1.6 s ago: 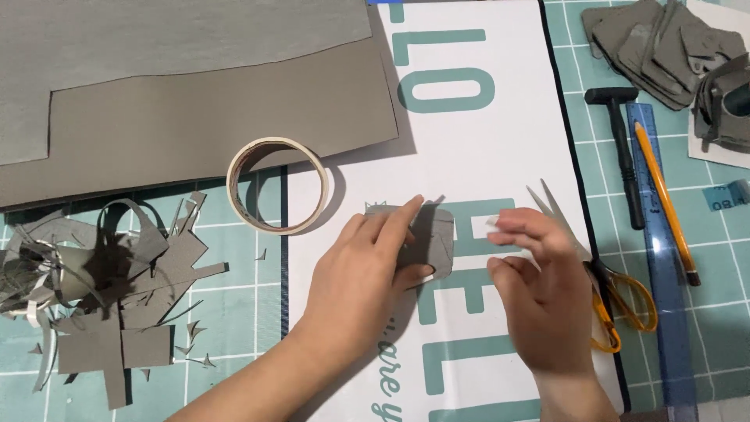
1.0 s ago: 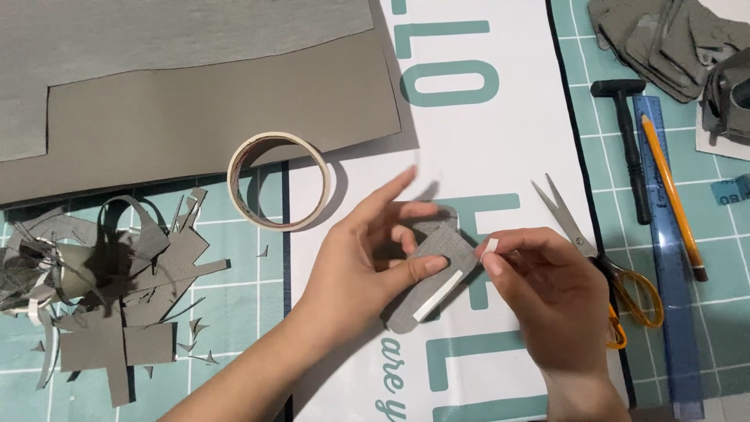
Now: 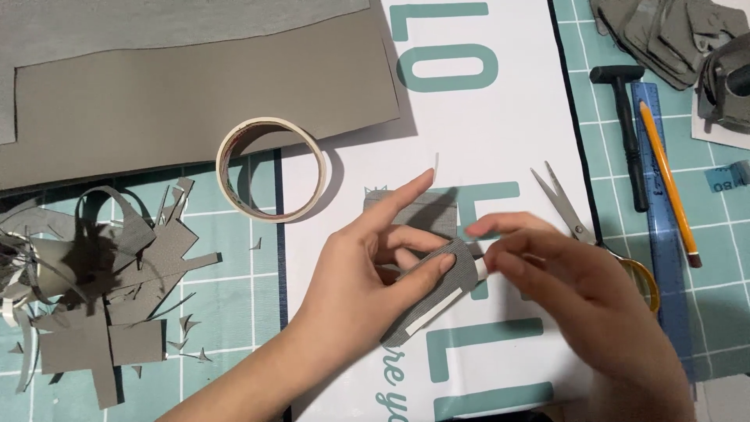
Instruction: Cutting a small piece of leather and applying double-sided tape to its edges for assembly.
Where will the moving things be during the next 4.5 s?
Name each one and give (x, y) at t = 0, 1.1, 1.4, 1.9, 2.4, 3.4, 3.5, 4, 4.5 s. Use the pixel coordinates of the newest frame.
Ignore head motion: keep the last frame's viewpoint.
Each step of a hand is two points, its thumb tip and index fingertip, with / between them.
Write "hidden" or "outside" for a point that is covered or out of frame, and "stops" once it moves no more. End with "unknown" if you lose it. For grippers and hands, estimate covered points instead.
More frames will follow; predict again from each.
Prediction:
narrow gray leather piece: (431, 292) (426, 304) (426, 305) (424, 304) (425, 318) (428, 316) (425, 315) (456, 280) (452, 276)
short white tape strip: (480, 268) (464, 276) (463, 277) (462, 276) (467, 292) (462, 301) (461, 295) (491, 266) (488, 269)
short white tape strip: (436, 165) (438, 170) (437, 169) (440, 172) (458, 186) (452, 193) (458, 194) (482, 279) hidden
long white tape backing strip: (434, 311) (431, 320) (431, 323) (428, 321) (426, 335) (424, 334) (426, 328) (458, 296) (454, 294)
left hand: (447, 262)/(431, 175) (449, 263)/(434, 174) (448, 265)/(433, 176) (448, 263)/(435, 178) (453, 284)/(452, 191) (458, 282)/(449, 199) (462, 288)/(454, 201) (453, 264)/(474, 281) (415, 234)/(429, 239)
right hand: (501, 259)/(485, 276) (473, 282)/(475, 276) (472, 287)/(473, 271) (468, 290)/(472, 281) (464, 303)/(477, 302) (474, 337)/(475, 257) (465, 308)/(475, 260) (519, 278)/(529, 248) (551, 255)/(560, 253)

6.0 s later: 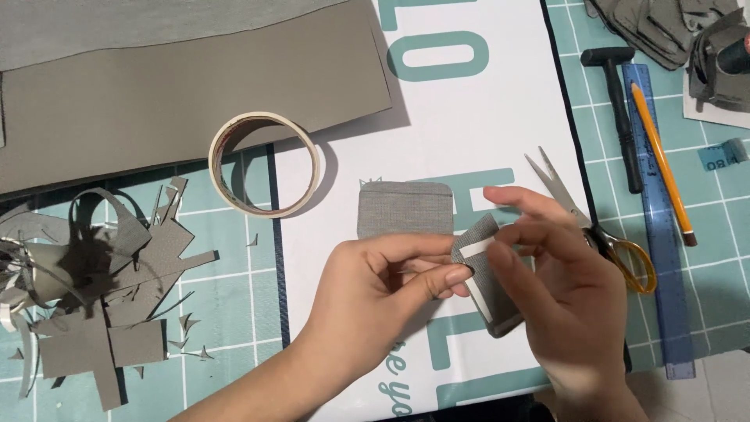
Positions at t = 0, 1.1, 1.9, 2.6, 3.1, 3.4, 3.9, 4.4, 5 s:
narrow gray leather piece: (487, 275) (472, 267) (447, 273) (451, 264) (451, 267) (451, 270) (450, 270) (451, 274) (448, 292)
short white tape strip: (506, 325) (476, 301) (434, 319) hidden hidden hidden hidden hidden (428, 335)
short white tape strip: (476, 249) (473, 224) (455, 234) hidden hidden hidden hidden hidden (469, 254)
long white tape backing strip: (478, 299) (456, 285) (424, 280) hidden hidden hidden hidden hidden hidden
left hand: (466, 274)/(469, 249) (451, 258)/(460, 239) (438, 239)/(436, 240) (446, 254)/(456, 252) (447, 255)/(457, 257) (450, 254)/(457, 252) (449, 257)/(458, 258) (449, 256)/(461, 255) (451, 252)/(446, 264)
right hand: (496, 247)/(494, 256) (456, 239)/(485, 252) (479, 230)/(499, 192) (464, 246)/(469, 244) (464, 243)/(469, 244) (460, 246)/(468, 244) (459, 246)/(469, 247) (463, 246)/(474, 244) (485, 266)/(486, 255)

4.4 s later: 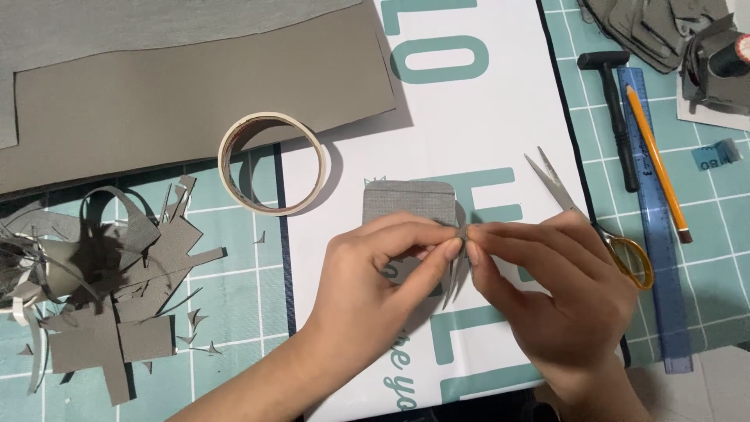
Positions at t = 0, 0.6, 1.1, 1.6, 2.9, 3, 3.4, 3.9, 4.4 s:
narrow gray leather piece: (455, 266) (452, 284) (449, 286) (447, 291) (445, 298) (446, 298) (448, 299) (456, 283) (457, 277)
short white tape strip: hidden (433, 326) (430, 330) (422, 333) (424, 341) (425, 342) (427, 342) hidden hidden
left hand: (454, 248)/(465, 247) (455, 243)/(450, 256) (442, 237)/(447, 259) (463, 248)/(454, 265) (464, 248)/(461, 261) (464, 248)/(461, 261) (467, 251)/(464, 261) (459, 247)/(460, 239) (451, 246)/(451, 247)
right hand: (466, 240)/(477, 237) (487, 260)/(488, 249) (479, 259)/(479, 262) (476, 267)/(482, 265) (480, 274)/(478, 255) (479, 274)/(480, 257) (483, 275)/(484, 254) (486, 260)/(481, 247) (478, 262)/(476, 264)

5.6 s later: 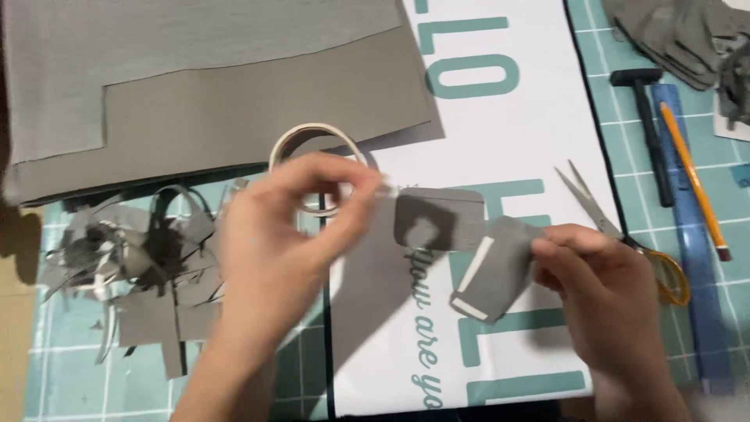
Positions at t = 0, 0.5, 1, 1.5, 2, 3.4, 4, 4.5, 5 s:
narrow gray leather piece: (497, 270) (502, 278) (497, 302) (495, 270) (475, 257) (465, 260) (474, 262) (466, 266) (458, 266)
short white tape strip: (469, 308) (475, 315) (475, 355) hidden hidden hidden hidden hidden hidden
long white tape backing strip: (475, 264) (481, 273) (479, 298) (490, 254) (473, 252) hidden hidden (542, 231) (489, 317)
left hand: (373, 188)/(379, 186) (75, 245)/(75, 251) (306, 265)/(338, 242) (458, 282)/(468, 264) (459, 287)/(470, 271) (460, 295)/(470, 286) (464, 292)/(477, 278) (433, 271)/(446, 256) (470, 322)/(473, 309)
right hand: (540, 241)/(534, 248) (548, 249)/(535, 256) (546, 260)/(531, 260) (535, 273)/(544, 256) (476, 275)/(485, 266) (476, 286)/(486, 287) (481, 273)/(490, 274) (576, 218)/(584, 219) (501, 308)/(512, 310)

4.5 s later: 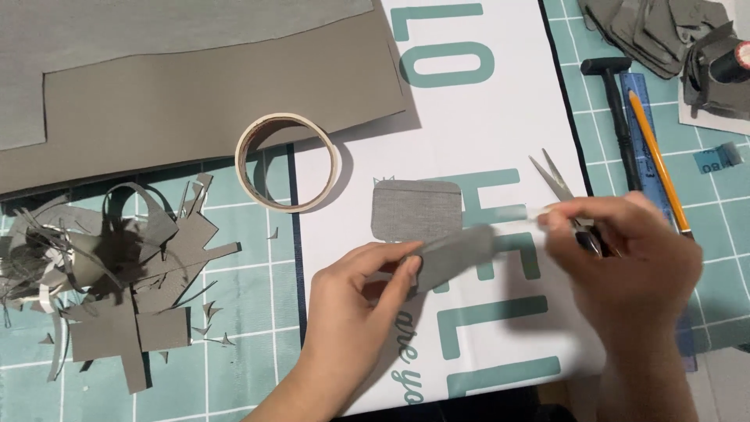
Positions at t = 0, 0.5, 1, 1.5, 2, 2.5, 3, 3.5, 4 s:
narrow gray leather piece: (445, 259) (437, 259) (437, 259) (437, 259) (440, 259) (445, 266) (428, 264) (419, 265) (421, 273)
short white tape strip: hidden hidden (396, 266) (396, 266) (403, 258) (427, 242) (431, 244) (435, 247) (439, 250)
long white tape backing strip: (520, 220) (470, 310) outside hidden hidden hidden hidden hidden hidden
left hand: (413, 265)/(425, 249) (452, 318)/(454, 303) outside outside (375, 236)/(376, 226) (420, 278)/(416, 268) (414, 275)/(424, 265) (406, 277)/(420, 264) (413, 273)/(423, 264)
right hand: (553, 207)/(561, 208) (481, 301)/(493, 303) (507, 268)/(506, 281) (454, 276)/(454, 232) (429, 288)/(457, 247) (449, 282)/(471, 222) (437, 259)/(442, 254) (430, 259)/(436, 262) (445, 244)/(454, 248)

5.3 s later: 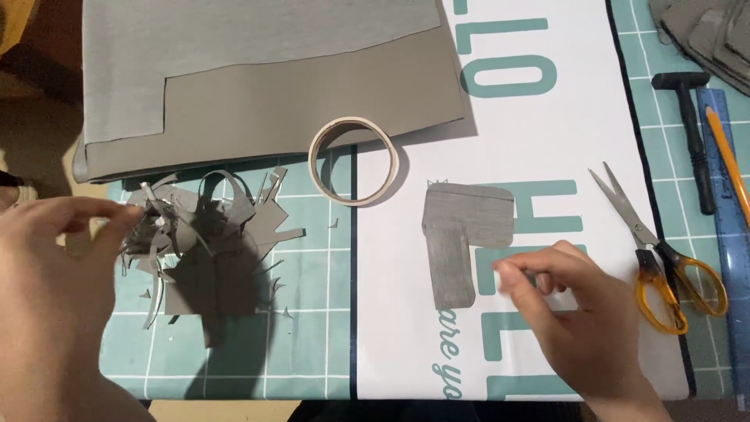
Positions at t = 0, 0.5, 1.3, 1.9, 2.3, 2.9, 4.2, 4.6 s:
narrow gray leather piece: (450, 265) (450, 265) (450, 265) (442, 213) (492, 212) (475, 203) (465, 206) (465, 206)
left hand: (136, 209)/(123, 214) (130, 203)/(110, 206) (373, 195)/(368, 203) (414, 196)/(427, 188) (429, 195)/(446, 226) (432, 209)/(434, 194) (426, 216)/(422, 193) (425, 218)/(423, 194)
right hand: (503, 271)/(500, 271) (481, 281)/(489, 291) (449, 299)/(465, 274) (481, 261)/(482, 270) (574, 226)/(566, 226) (528, 222)/(539, 199) (511, 230)/(524, 210) (510, 232)/(524, 210)

